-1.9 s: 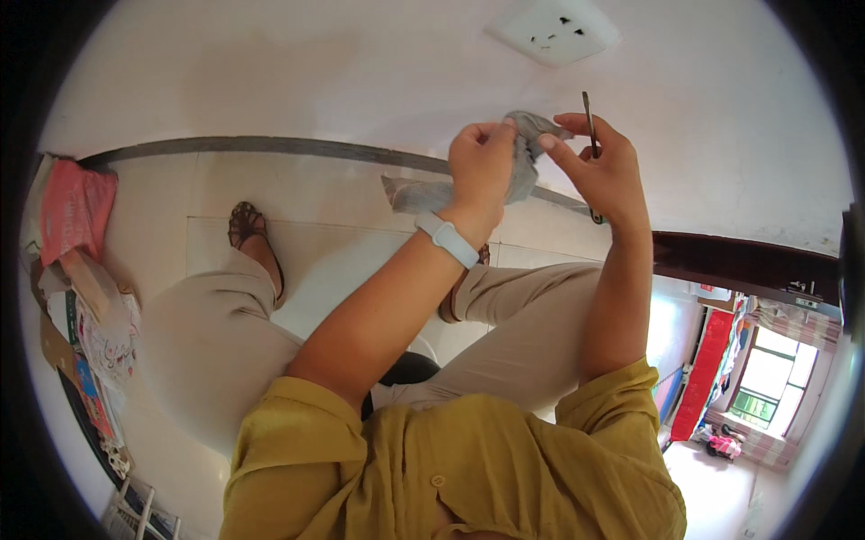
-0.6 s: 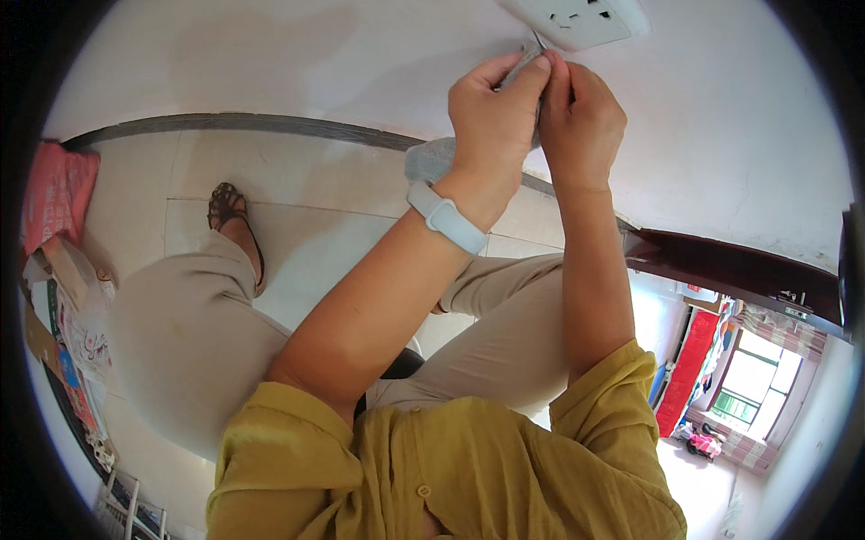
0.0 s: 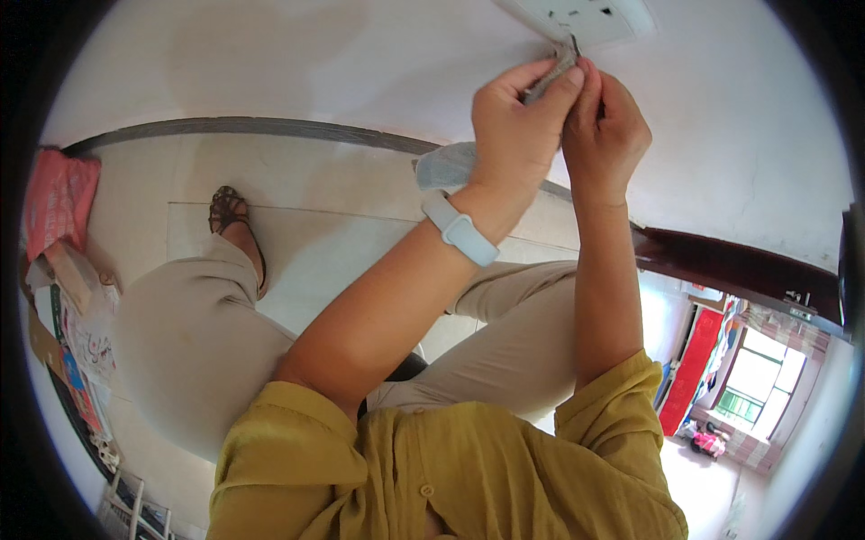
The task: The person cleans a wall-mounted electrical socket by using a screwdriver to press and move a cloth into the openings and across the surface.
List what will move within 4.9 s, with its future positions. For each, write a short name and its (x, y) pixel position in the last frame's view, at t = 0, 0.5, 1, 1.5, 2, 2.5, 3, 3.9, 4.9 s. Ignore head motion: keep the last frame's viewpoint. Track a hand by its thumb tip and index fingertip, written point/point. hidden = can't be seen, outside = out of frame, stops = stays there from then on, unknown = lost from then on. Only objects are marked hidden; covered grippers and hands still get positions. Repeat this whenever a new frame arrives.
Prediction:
gray cleaning cloth: (446, 165) (526, 76) (540, 117) (523, 107) (554, 125) (534, 116) (536, 121) (358, 83) (346, 93)
green and yellow screwdriver: (576, 49) (540, 39) (538, 39) (556, 188) (563, 62) (632, 186) (629, 190) (400, 135) (407, 86)
left hand: (577, 74)/(565, 67) (550, 61)/(550, 66) (548, 58)/(543, 63) (528, 56)/(534, 66) (562, 68)/(569, 74) (536, 54)/(552, 68) (541, 62)/(554, 68) (417, 64)/(388, 53) (356, 123)/(371, 70)
right hand: (580, 65)/(575, 73) (556, 59)/(555, 75) (554, 55)/(547, 81) (547, 74)/(533, 111) (576, 80)/(574, 82) (555, 66)/(566, 97) (559, 69)/(563, 89) (478, 45)/(435, 63) (515, 39)/(472, 22)

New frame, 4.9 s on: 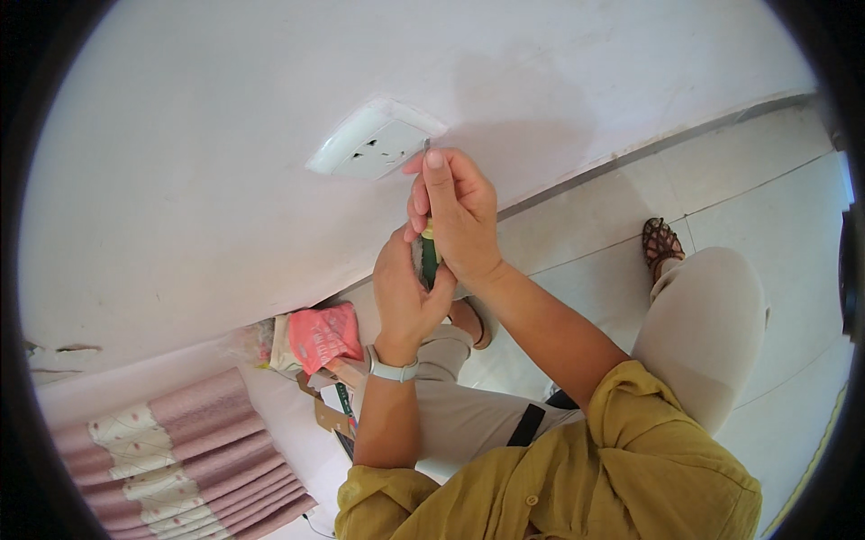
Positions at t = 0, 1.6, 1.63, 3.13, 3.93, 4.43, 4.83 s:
gray cleaning cloth: (416, 252) (436, 249) (438, 252) (459, 248) (454, 249) (465, 250) (464, 250)
green and yellow screwdriver: (428, 236) (449, 222) (450, 228) (462, 224) (461, 224) (465, 228) (468, 228)
left hand: (438, 261)/(419, 227) (456, 246)/(448, 231) (457, 249)/(448, 234) (477, 238)/(461, 220) (476, 239)/(460, 224) (487, 238)/(471, 225) (485, 238)/(476, 231)
right hand: (434, 152)/(408, 174) (453, 133)/(426, 168) (450, 137)/(425, 172) (433, 153)/(427, 190) (444, 140)/(439, 186) (434, 150)/(436, 187) (436, 146)/(436, 185)

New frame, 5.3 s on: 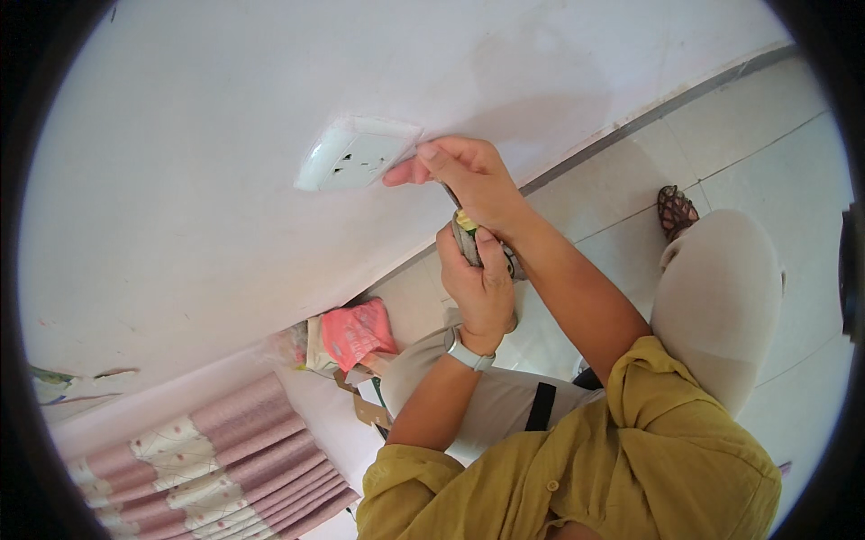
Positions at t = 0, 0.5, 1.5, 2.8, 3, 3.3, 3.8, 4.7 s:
green and yellow screwdriver: (465, 219) (459, 221) (457, 230) (465, 218) (468, 219) (470, 216) (475, 214) (486, 229)
right hand: (425, 146)/(426, 184) (418, 149)/(418, 186) (415, 152)/(414, 187) (427, 138)/(424, 175) (424, 140)/(423, 175) (421, 136)/(417, 168) (427, 139)/(425, 168) (431, 143)/(427, 161)

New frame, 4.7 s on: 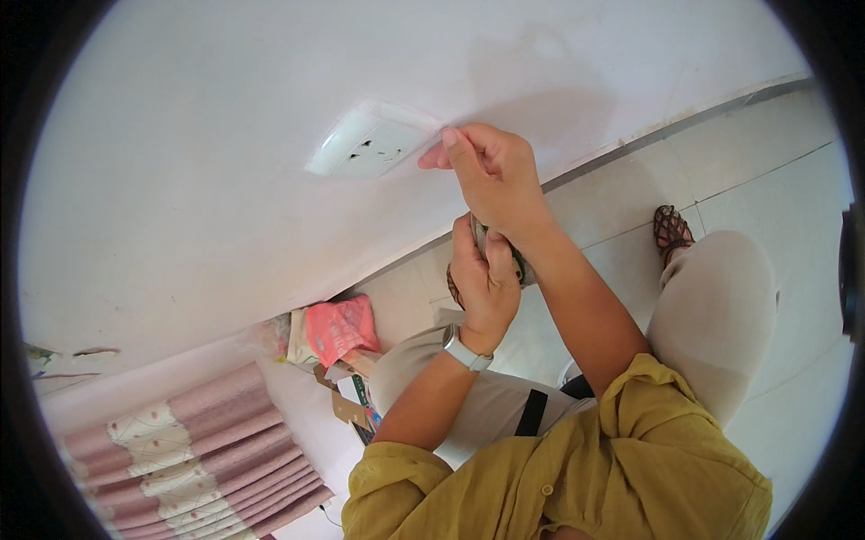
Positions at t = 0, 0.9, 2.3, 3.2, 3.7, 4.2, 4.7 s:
gray cleaning cloth: (478, 236) (482, 235) (525, 271) (482, 242) (483, 238) (487, 236) (490, 234)
green and yellow screwdriver: (489, 232) (494, 235) (518, 266) (485, 222) (484, 218) stops
left hand: (489, 233)/(487, 212) (494, 227)/(487, 214) (493, 226)/(491, 221) (499, 230)/(494, 219) (500, 227)/(486, 214) (505, 224)/(488, 207) (505, 221)/(488, 204)

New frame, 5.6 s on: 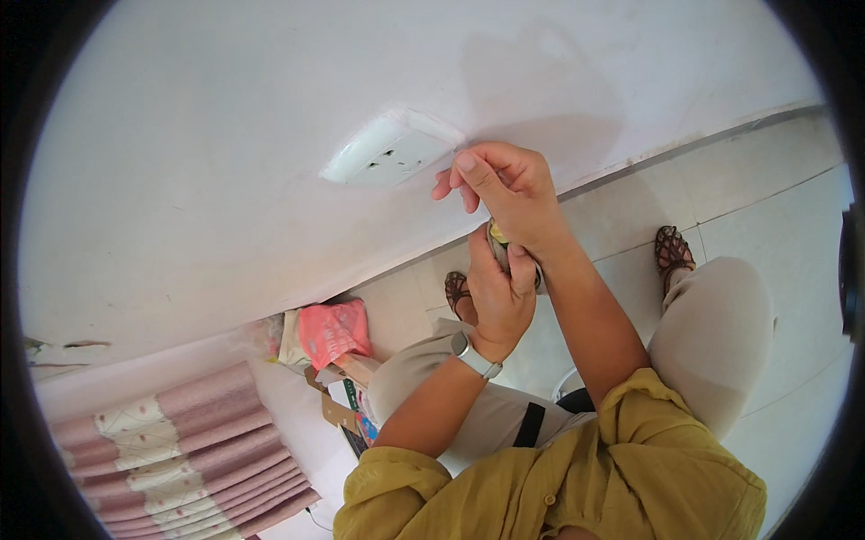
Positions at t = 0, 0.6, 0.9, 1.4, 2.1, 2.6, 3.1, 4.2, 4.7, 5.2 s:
green and yellow screwdriver: (499, 234) (508, 227) (501, 233) (533, 278) (530, 294) (540, 276) stops
left hand: (517, 240)/(498, 219) (522, 236)/(507, 218) (520, 237)/(505, 217) (504, 237)/(502, 197) (496, 248)/(519, 208) (511, 236)/(521, 204) (507, 248)/(520, 227) (512, 236)/(520, 214) (504, 243)/(512, 217) (510, 236)/(514, 209)
right hand: (460, 154)/(456, 188) (467, 143)/(464, 178) (458, 142)/(454, 173) (451, 138)/(451, 155) (445, 151)/(460, 170) (472, 158)/(468, 176) (472, 173)/(484, 189) (473, 172)/(463, 176) (463, 172)/(454, 184) (469, 164)/(459, 175)

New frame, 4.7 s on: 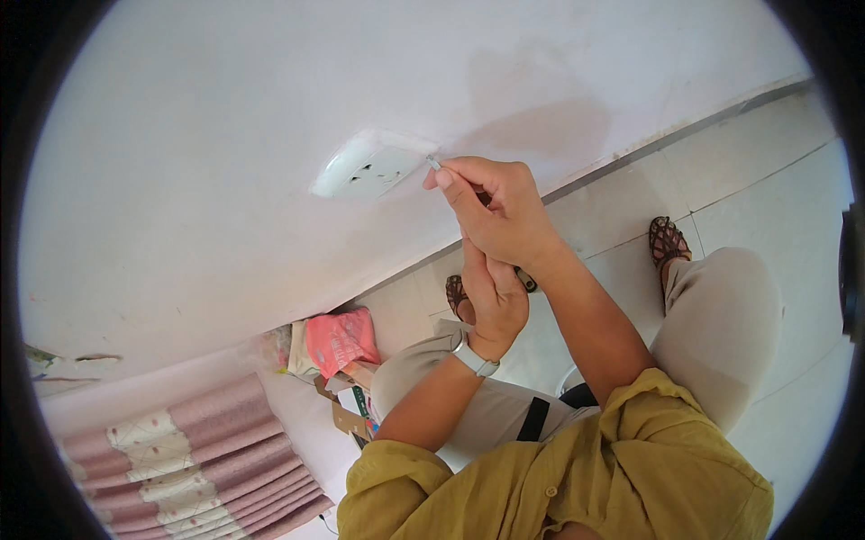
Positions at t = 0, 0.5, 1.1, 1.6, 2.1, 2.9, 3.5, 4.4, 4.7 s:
green and yellow screwdriver: (522, 277) (525, 272) (527, 270) (525, 270) (494, 230) (498, 226) (535, 268) stops
left hand: (491, 241)/(498, 216) (496, 234)/(500, 208) (496, 234)/(500, 206) (493, 235)/(498, 212) (502, 230)/(502, 205) (511, 223)/(514, 220) (507, 229)/(513, 218) (507, 228)/(512, 216) (510, 230)/(508, 201)
right hand: (446, 175)/(439, 188) (451, 167)/(443, 178) (451, 169)/(444, 181) (447, 174)/(443, 188) (449, 157)/(447, 181) (447, 152)/(444, 166) stops

